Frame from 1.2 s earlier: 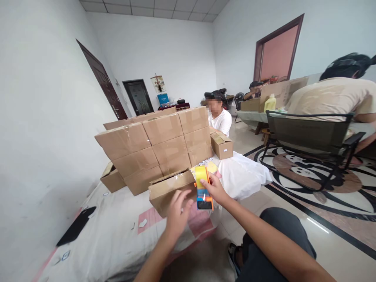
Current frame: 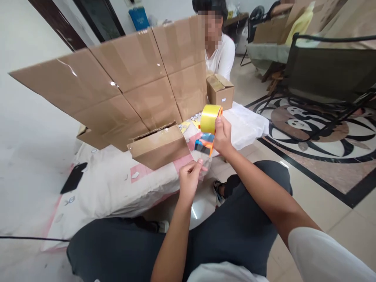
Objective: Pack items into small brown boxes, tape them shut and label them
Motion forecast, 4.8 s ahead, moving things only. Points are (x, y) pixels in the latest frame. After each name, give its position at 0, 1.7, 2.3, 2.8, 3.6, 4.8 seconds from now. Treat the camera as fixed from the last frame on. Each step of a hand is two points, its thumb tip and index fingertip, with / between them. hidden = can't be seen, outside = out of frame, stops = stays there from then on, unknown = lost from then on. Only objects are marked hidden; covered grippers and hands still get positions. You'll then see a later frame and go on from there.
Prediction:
orange and blue tape dispenser with yellow roll: (209, 129) (195, 152) (197, 137) (195, 137) (196, 136) (193, 141)
left hand: (202, 159)/(207, 170) (190, 163)/(196, 174) (184, 164)/(188, 176) (183, 161)/(188, 173) (184, 163)/(191, 174) (187, 161)/(194, 172)
right hand: (218, 117)/(211, 127) (198, 133)/(195, 138) (200, 129)/(202, 133) (204, 122)/(202, 128) stops

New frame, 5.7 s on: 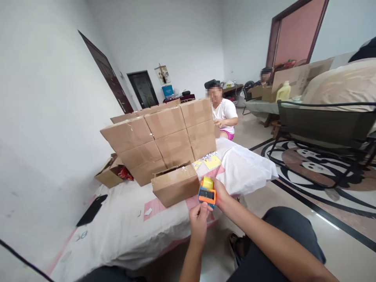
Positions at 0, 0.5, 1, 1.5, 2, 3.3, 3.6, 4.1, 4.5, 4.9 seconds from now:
orange and blue tape dispenser with yellow roll: (207, 192) (214, 180) (219, 171) (218, 168) stops
small brown cardboard box: (175, 184) (175, 184) (175, 184) (175, 184) (175, 184) (176, 181) (176, 181) (178, 182) (178, 180) (188, 157)
left hand: (205, 202)/(211, 213) (206, 206)/(212, 216) (196, 202)/(202, 209) (190, 202)/(195, 206) (194, 204)/(198, 209) (176, 187)/(167, 170) (175, 187)/(166, 171) (177, 191)/(175, 180) (176, 193)/(175, 184) (178, 191)/(171, 181)

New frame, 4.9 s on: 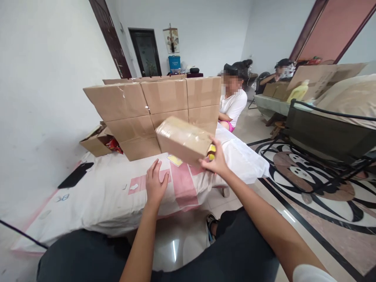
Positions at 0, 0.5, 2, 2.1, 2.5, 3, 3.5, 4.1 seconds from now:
small brown cardboard box: (184, 141) (232, 135) (226, 131) stops
small brown cardboard box: (98, 141) (98, 141) (74, 141) (69, 150) (126, 166) (160, 143) (153, 159) (152, 164)
red snack packet: (114, 146) (114, 146) (88, 162) (80, 173) (126, 211) (157, 181) (164, 168) (168, 180)
left hand: (167, 174)/(162, 162) (177, 181)/(176, 172) (83, 158)/(43, 151) (78, 173)/(33, 167) (125, 197)/(99, 181) (158, 164)/(135, 150) (144, 175)/(126, 153) (136, 161)/(137, 157)
right hand: (200, 160)/(211, 136) (228, 142)/(244, 133) (94, 162)/(87, 159) (88, 172)/(78, 171) (131, 187)/(134, 188) (165, 160)/(163, 164) (178, 152)/(180, 160) (173, 180)/(176, 170)

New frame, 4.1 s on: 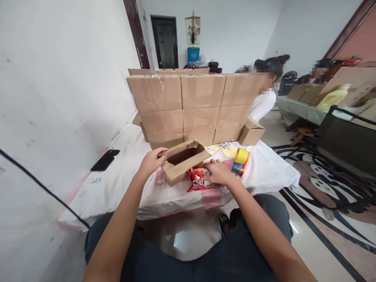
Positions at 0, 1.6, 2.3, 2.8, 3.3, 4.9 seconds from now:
small brown cardboard box: (184, 161) (181, 165) (184, 167) (186, 163) (192, 163) (200, 171)
red snack packet: (200, 179) hidden (184, 171) (190, 162) stops
left hand: (168, 156)/(168, 152) (177, 162)/(176, 163) (180, 168)/(178, 169) (179, 168)/(180, 167) (169, 163)/(171, 157) (174, 157)/(178, 155)

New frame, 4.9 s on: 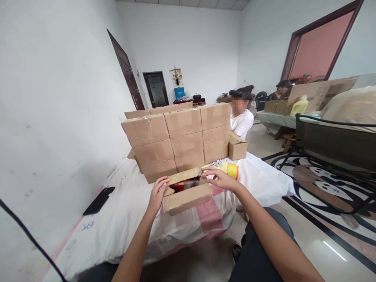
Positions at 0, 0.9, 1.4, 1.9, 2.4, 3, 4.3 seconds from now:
orange and blue tape dispenser with yellow roll: (233, 172) (233, 172) (233, 179) (231, 178) (228, 176) (239, 175) (233, 185)
left hand: (165, 183)/(170, 180) (167, 186)/(170, 182) (179, 195)/(180, 186) (180, 194)/(180, 183) (222, 184)/(220, 185) (234, 195)/(236, 204) (224, 201)/(224, 214)
right hand: (208, 180)/(201, 176) (207, 171)/(208, 169) (230, 169)/(233, 167) unknown

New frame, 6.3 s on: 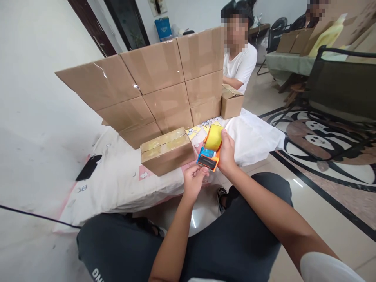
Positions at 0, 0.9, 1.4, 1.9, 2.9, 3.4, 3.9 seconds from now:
orange and blue tape dispenser with yellow roll: (210, 147) (214, 151) (212, 153) (213, 152) (225, 140) (209, 148) (210, 149)
left hand: (207, 165)/(208, 175) (214, 173)/(210, 179) (213, 174)/(209, 182) (213, 174)/(209, 180) (205, 171)/(208, 182) (199, 167)/(204, 175) (197, 168)/(205, 176)
right hand: (223, 128)/(216, 134) (228, 129)/(220, 137) (224, 132)/(216, 135) (226, 131)/(220, 136) (239, 129)/(231, 130) (218, 129)/(210, 135) (221, 128)/(213, 134)

